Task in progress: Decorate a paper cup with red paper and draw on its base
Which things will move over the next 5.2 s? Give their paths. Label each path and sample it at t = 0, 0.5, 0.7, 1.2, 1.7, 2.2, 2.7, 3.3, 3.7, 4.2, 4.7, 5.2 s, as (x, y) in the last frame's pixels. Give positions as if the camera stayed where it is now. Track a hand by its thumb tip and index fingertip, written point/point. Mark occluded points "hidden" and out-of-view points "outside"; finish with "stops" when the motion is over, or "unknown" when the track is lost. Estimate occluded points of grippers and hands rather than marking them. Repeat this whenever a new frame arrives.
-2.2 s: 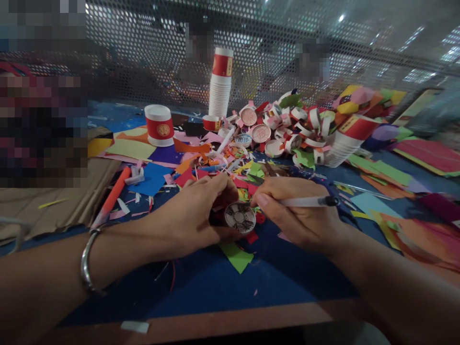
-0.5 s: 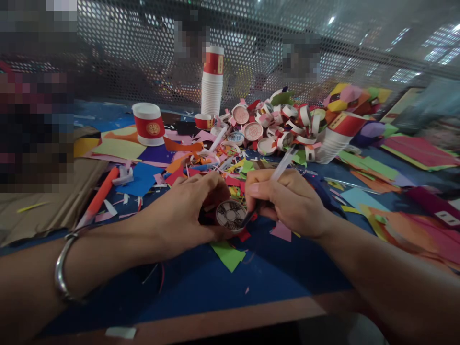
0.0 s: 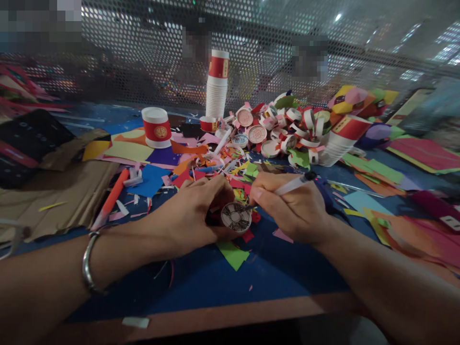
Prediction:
translucent pen with black cap: (284, 190) (279, 191) (286, 191) (296, 192) (290, 193) (286, 194) (286, 193) (289, 191) (291, 198) (291, 196) (291, 200) (284, 197)
right hand: (254, 190)/(259, 212) (249, 190)/(243, 207) (256, 187)/(248, 205) (260, 188)/(257, 206) (257, 189)/(257, 213) (254, 191)/(253, 210) (254, 189)/(252, 208) (257, 188)/(255, 207) (257, 194)/(255, 215) (257, 193)/(256, 213) (256, 198)/(257, 221) (251, 196)/(249, 215)

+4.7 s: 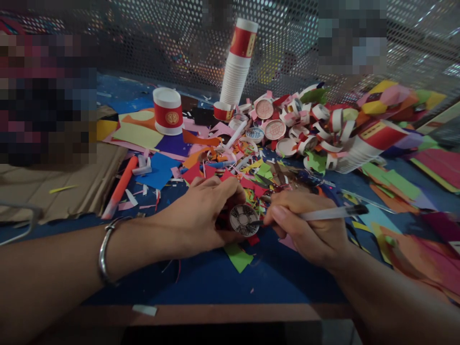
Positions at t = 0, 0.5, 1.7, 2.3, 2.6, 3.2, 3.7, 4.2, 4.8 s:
cut paper cup with red paper and drawn base: (244, 219) (243, 220) (244, 200) (248, 196) (250, 195) (240, 219) stops
translucent pen with black cap: (310, 217) (303, 212) (325, 189) (302, 199) (307, 202) (332, 201) (303, 203) (302, 200) (304, 203)
left hand: (245, 235)/(242, 207) (247, 234)/(243, 207) (240, 211)/(239, 189) (239, 210)/(254, 186) (251, 213)/(248, 178) (236, 216)/(235, 190) (240, 234)/(250, 192) (235, 231)/(245, 191) (237, 233)/(246, 196)
right hand: (272, 207)/(269, 229) (267, 205)/(261, 222) (293, 171)/(275, 172) (262, 191)/(263, 182) (264, 190)/(267, 182) (292, 185)/(270, 197) (272, 194)/(263, 213) (269, 193)/(260, 209) (270, 195)/(261, 212)

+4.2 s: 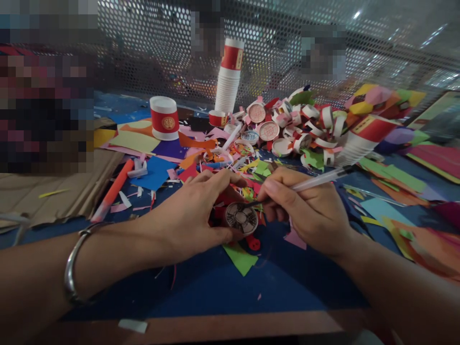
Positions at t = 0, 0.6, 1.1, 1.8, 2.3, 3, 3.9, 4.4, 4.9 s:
translucent pen with black cap: (302, 186) (305, 188) (300, 187) (299, 191) (307, 193) (308, 195) (305, 198) stops
left hand: (235, 229)/(243, 187) (238, 232)/(244, 192) (232, 230)/(242, 194) (237, 231)/(243, 200) (241, 233)/(244, 199) stops
right hand: (267, 182)/(259, 202) (268, 184)/(261, 205) (262, 184)/(256, 204) (261, 189)/(254, 207) (266, 187)/(261, 210) (268, 188)/(263, 210) (262, 193)/(263, 217) (261, 192)/(262, 215) (260, 194)/(256, 215)

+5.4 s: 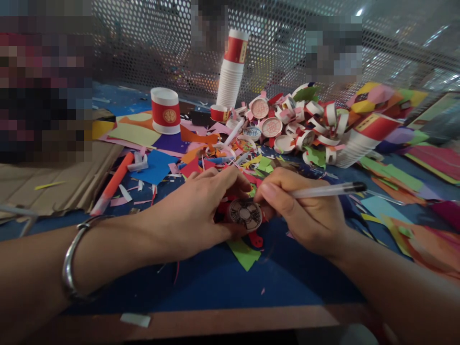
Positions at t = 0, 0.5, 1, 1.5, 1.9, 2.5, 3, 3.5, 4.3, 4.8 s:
translucent pen with black cap: (307, 193) (309, 192) (326, 191) (320, 190) (320, 190) (323, 190) (326, 192) (320, 189) stops
right hand: (265, 188)/(260, 208) (267, 187)/(261, 206) (277, 185)/(273, 208) (276, 186)/(274, 214) (276, 184)/(273, 212) (277, 186)/(275, 213) (277, 184)/(272, 211) (276, 184)/(269, 207) (271, 184)/(267, 209) (273, 185)/(264, 207)

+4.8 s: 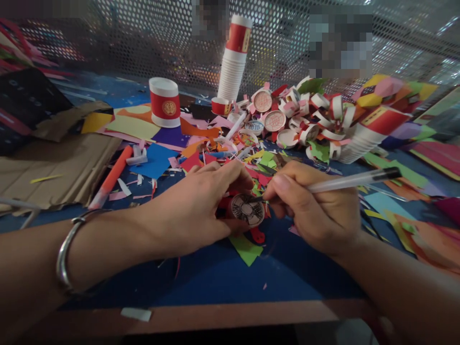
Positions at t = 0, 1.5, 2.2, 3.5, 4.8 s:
translucent pen with black cap: (326, 185) (320, 187) (319, 186) (317, 186) (316, 182)

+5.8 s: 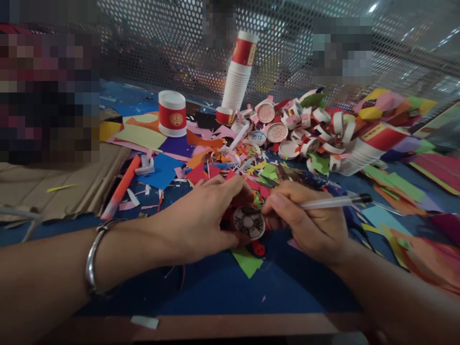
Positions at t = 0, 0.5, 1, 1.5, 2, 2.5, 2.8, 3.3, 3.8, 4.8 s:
cut paper cup with red paper and drawn base: (248, 222) (248, 222) (247, 221) (248, 221) (248, 221) (248, 219) (243, 198) (240, 213) stops
translucent pen with black cap: (314, 204) (316, 206) (313, 208) (320, 215) (329, 225) (354, 212) (339, 182) (333, 203) (302, 210) (302, 218)
left hand: (243, 236)/(250, 209) (245, 236)/(250, 209) (241, 237)/(249, 209) (247, 234)/(252, 207) (245, 237)/(253, 207) (243, 230)/(254, 202) (237, 210)/(248, 181) (227, 215)/(246, 191) (244, 230)/(247, 199) (248, 232)/(247, 203)
right hand: (272, 198)/(264, 215) (271, 200)/(264, 217) (269, 202)/(263, 213) (272, 207)/(268, 221) (275, 220)/(272, 235) (301, 196)/(284, 210) (311, 166)/(293, 171) (295, 190)/(276, 204) (265, 207)/(257, 218) (261, 212)/(258, 228)

